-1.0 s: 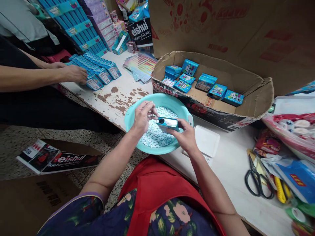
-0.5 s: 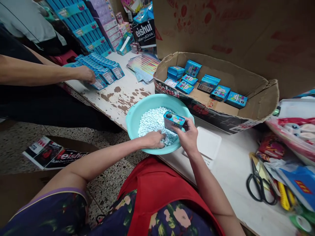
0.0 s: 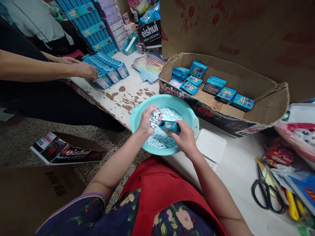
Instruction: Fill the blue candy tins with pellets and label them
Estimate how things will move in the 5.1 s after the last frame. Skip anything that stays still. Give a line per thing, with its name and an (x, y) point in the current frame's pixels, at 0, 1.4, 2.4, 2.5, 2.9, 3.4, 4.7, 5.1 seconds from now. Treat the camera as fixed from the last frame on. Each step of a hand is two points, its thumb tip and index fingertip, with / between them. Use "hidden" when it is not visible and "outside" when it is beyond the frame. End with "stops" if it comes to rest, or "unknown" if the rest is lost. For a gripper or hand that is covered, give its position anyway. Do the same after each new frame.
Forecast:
blue candy tin: (168, 127) (172, 125) (179, 120) (178, 122) (171, 124) (168, 127) (174, 125) (222, 139)
left hand: (158, 108)/(157, 110) (168, 99)/(167, 105) (172, 146)/(172, 143) (168, 144)/(168, 143) (157, 107)/(155, 111) (162, 100)/(158, 110) (153, 104)/(148, 113) (159, 134)/(157, 125)
right hand: (170, 130)/(172, 124) (172, 129)/(175, 123) (177, 124)/(183, 118) (177, 125)/(183, 118) (172, 128)/(174, 122) (168, 130)/(170, 124) (174, 129)/(180, 121) (219, 142)/(230, 138)

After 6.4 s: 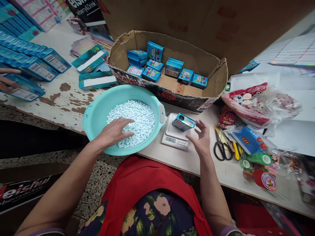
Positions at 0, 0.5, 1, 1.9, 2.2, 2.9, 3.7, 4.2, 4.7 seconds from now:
blue candy tin: (184, 123) (154, 114) (153, 109) (185, 125) (185, 125) (182, 120) (148, 111) (187, 123) (185, 125)
left hand: (134, 131)/(134, 123) (130, 99)/(142, 103) (134, 104)/(137, 105) (134, 124)/(134, 120) (136, 124)/(136, 121) (136, 116)/(141, 115) (131, 104)/(135, 109) (140, 123)/(141, 118) (140, 124)/(141, 120)
right hand: (188, 132)/(197, 122) (160, 119)/(157, 110) (157, 115)/(159, 105) (205, 129)/(210, 124) (214, 131)/(213, 128) (182, 126)/(187, 119) (153, 114)/(149, 107) (185, 127)/(192, 122) (208, 130)/(209, 125)

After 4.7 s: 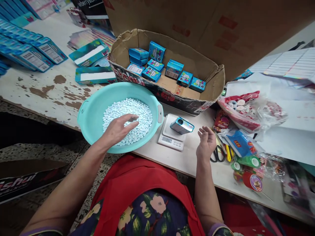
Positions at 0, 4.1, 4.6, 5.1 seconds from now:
blue candy tin: (185, 79) (185, 79) (178, 81) (226, 101)
left hand: (139, 122)/(139, 119) (109, 117)/(107, 110) (109, 117)/(109, 113) (150, 125)/(151, 115)
right hand: (204, 132)/(205, 128) (186, 77)/(188, 72) (176, 84)/(176, 79) (225, 107)/(223, 95)

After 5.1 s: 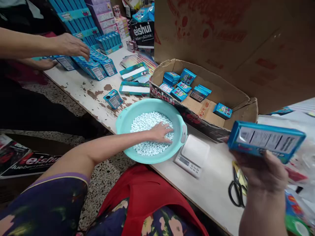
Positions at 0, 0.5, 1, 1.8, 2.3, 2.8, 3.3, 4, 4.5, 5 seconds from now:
blue candy tin: (266, 141) (203, 151) (158, 135) (160, 133) (169, 132) (169, 129) (160, 132) (162, 132) stops
left hand: (171, 141)/(172, 131) (148, 149)/(147, 147) (149, 113)/(149, 115) (158, 110)/(158, 115) (156, 111)/(156, 113) (160, 152)/(160, 146) (153, 117)/(151, 116) (159, 108)/(157, 116) (162, 109)/(160, 113) (167, 113)/(165, 117)
right hand: (264, 148)/(261, 134) (208, 148)/(208, 141) (154, 139)/(158, 132) (154, 136)/(158, 129) (162, 135)/(166, 127) (165, 131)/(169, 124) (156, 134)/(160, 127) (156, 135)/(160, 127) (156, 134)/(160, 127) (159, 133)/(162, 126)

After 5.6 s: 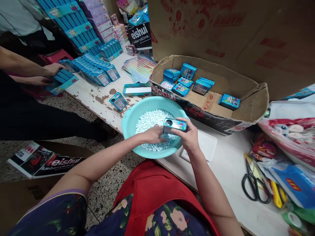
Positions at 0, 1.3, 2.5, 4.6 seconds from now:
blue candy tin: (175, 126) (161, 128) (182, 128) (208, 142)
blue candy tin: (229, 102) (229, 102) (229, 102) (219, 100)
left hand: (166, 141)/(167, 135) (155, 105)/(153, 112) (148, 111)/(150, 111) (147, 117)/(148, 121)
right hand: (171, 129)/(176, 119) (155, 131)/(159, 123) (184, 132)/(190, 122) (219, 100)/(210, 96)

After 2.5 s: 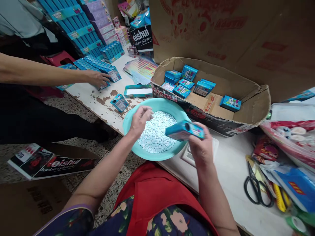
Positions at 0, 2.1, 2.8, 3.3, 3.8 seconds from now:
blue candy tin: (185, 130) (210, 144) stops
blue candy tin: (230, 104) (222, 102) (171, 124) (156, 132) (159, 131)
left hand: (150, 113)/(151, 113) (149, 119)/(149, 122) (145, 119)/(148, 122) (152, 110)/(151, 115) (155, 110)/(152, 117)
right hand: (186, 135)/(192, 124) (221, 102)/(212, 98) (168, 120)/(174, 110) (153, 135)/(157, 125) (156, 136)/(159, 123)

